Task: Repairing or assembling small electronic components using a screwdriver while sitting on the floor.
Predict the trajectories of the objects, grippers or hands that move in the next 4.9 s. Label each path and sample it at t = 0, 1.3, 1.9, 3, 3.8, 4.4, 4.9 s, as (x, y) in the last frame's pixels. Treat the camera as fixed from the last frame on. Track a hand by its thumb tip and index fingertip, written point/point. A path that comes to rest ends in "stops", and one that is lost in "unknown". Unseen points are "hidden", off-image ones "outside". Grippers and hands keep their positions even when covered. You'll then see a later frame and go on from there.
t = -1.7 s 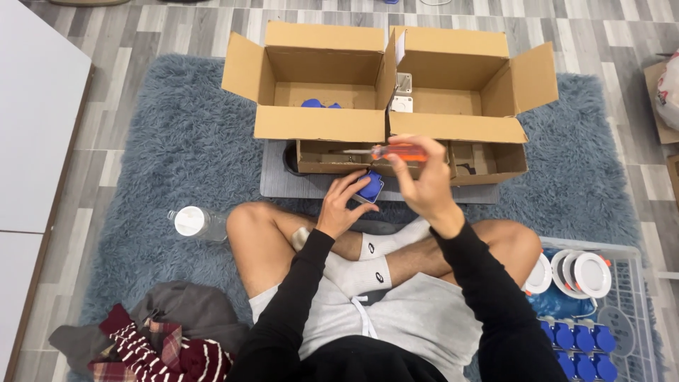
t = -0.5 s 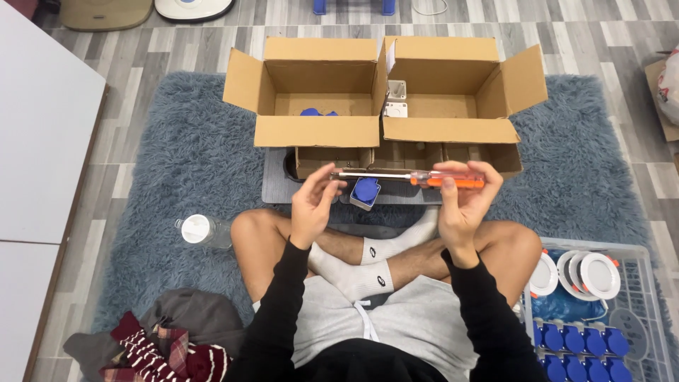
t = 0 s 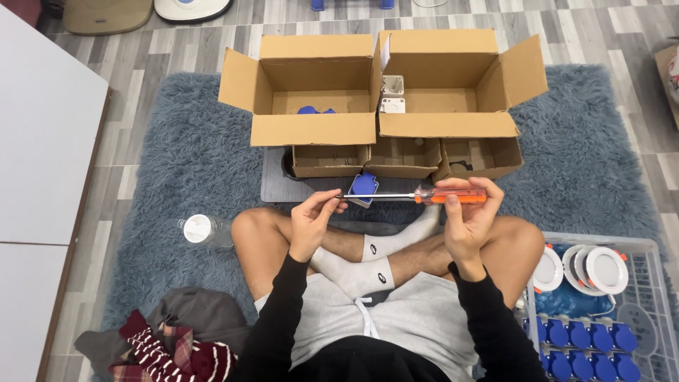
orange-handled screwdriver: (429, 196) (446, 222) (445, 220) (417, 187) (397, 187) (390, 185) (388, 189)
small metal screw: (341, 197) (372, 264) (376, 255) (367, 206) hidden hidden hidden
left hand: (337, 200)/(340, 191) (352, 326)/(361, 304) outside (371, 214)/(367, 193) stops
right hand: (450, 194)/(472, 180) (462, 220)/(480, 182) (461, 221)/(478, 184) (421, 188)/(445, 155) (381, 191)/(393, 156) (383, 191)/(379, 159) (395, 195)/(372, 158)

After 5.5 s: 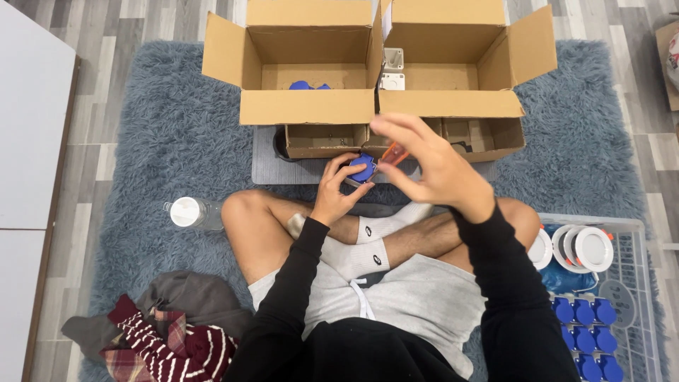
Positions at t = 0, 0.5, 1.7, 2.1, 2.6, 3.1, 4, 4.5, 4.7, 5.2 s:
right hand: (383, 165)/(372, 124) (376, 160)/(372, 127) (396, 168)/(369, 126) (370, 164)/(369, 130) (388, 168)/(370, 131) (386, 169)/(368, 126) (395, 167)/(370, 125) (371, 171)/(364, 133) (397, 171)/(370, 131) (365, 168)/(367, 136)

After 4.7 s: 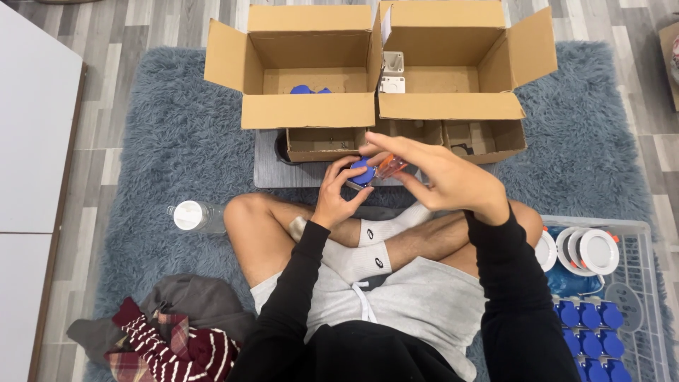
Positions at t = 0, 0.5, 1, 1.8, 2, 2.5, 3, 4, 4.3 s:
right hand: (397, 173)/(369, 133) (364, 170)/(366, 138) (380, 171)/(369, 136) (368, 167)/(366, 135) (387, 173)/(367, 133) (368, 170)/(364, 140) (391, 172)/(367, 139) (369, 169)/(366, 134) (393, 174)/(366, 132)

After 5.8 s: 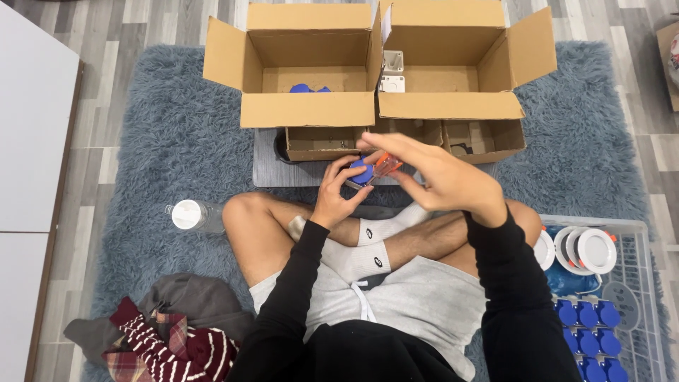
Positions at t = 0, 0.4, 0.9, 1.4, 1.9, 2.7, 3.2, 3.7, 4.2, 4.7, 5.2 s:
orange-handled screwdriver: (386, 164) (387, 164) (385, 166) (406, 156) (372, 146) (425, 152) (436, 156) (439, 163) (435, 178) (399, 196) (311, 178)
small metal screw: hidden hidden hidden hidden hidden (335, 143) (341, 148) (349, 166) (354, 198) hidden hidden
left hand: (371, 187)/(366, 167) (373, 189)/(368, 169) (372, 189)/(367, 169) (372, 188)/(367, 170) (372, 191)/(368, 171) (338, 156)/(334, 133) (338, 156)/(340, 142) (343, 170)/(349, 162) (350, 201)/(359, 195) (382, 224)/(378, 185) (327, 186)/(303, 158)
right hand: (395, 170)/(365, 133) (370, 168)/(368, 138) (375, 168)/(369, 135) (407, 155)/(434, 121) (361, 144)/(372, 129) (448, 153)/(479, 145) (459, 157)/(489, 150) (461, 162)/(492, 146) (446, 182)/(470, 158) (393, 200)/(412, 165) (367, 184)/(376, 154)

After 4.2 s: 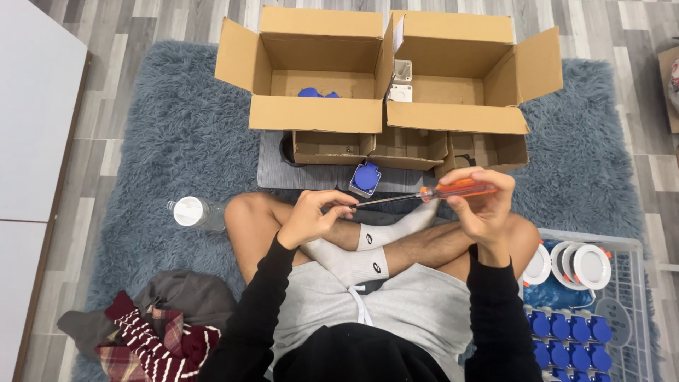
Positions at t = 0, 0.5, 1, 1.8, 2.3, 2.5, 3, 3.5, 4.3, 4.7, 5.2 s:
orange-handled screwdriver: (435, 192) (398, 207) (311, 186) (322, 148) (332, 146) (339, 150) (341, 153) (345, 154) (350, 159) stops
left hand: (348, 208)/(357, 203) (379, 234)/(378, 195) (327, 194)/(304, 166) (332, 154)/(311, 119) (344, 155)/(330, 115) (356, 159)/(345, 129) (353, 160)/(352, 132) (356, 161)/(358, 135) (352, 159)/(368, 138) (352, 160)/(367, 140) (358, 164)/(369, 140)
right hand: (445, 196)/(471, 175) (391, 211)/(412, 177) (366, 192)/(376, 163) (360, 186)/(363, 173) stops

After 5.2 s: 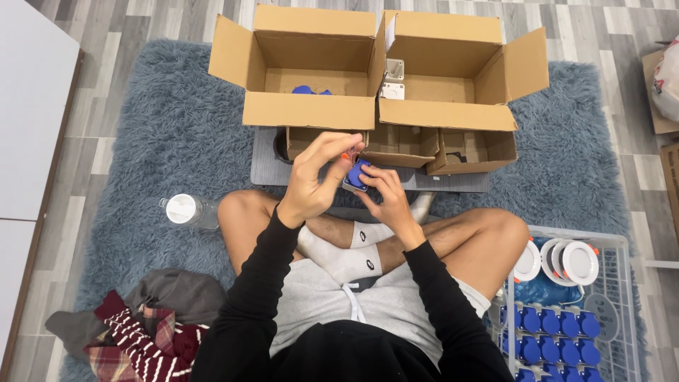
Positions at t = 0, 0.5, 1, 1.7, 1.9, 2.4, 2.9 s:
left hand: (353, 160)/(363, 136) (360, 164)/(365, 138) (363, 167)/(365, 137) (353, 160)/(367, 137) (365, 168)/(364, 139) stops

